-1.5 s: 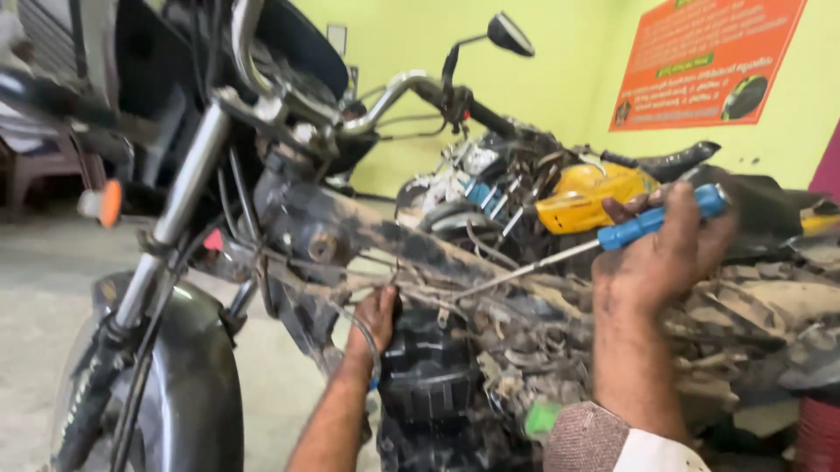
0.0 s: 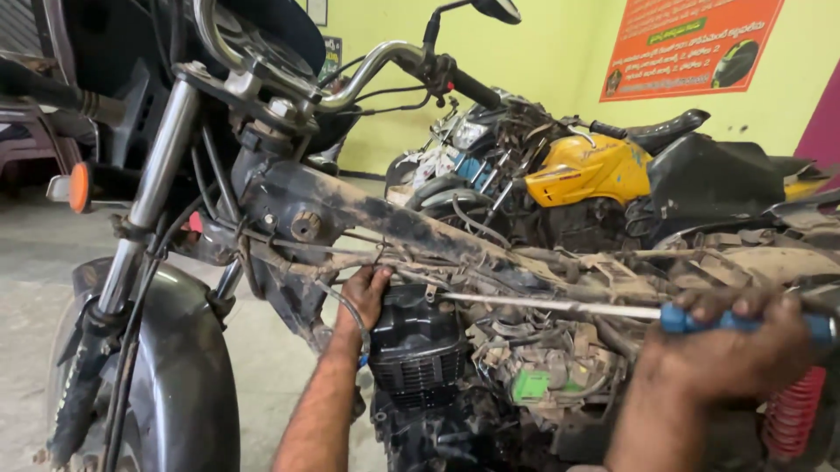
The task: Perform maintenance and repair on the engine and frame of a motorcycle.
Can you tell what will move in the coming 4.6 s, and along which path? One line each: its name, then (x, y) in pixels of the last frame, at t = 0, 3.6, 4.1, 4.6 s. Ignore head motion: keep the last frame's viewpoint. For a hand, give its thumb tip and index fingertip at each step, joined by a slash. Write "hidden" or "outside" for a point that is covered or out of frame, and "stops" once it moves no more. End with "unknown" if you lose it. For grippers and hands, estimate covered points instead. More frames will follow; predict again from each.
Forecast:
left hand: (388, 270)/(386, 274) (388, 287)/(389, 270) (393, 292)/(395, 270) (386, 294)/(384, 274)

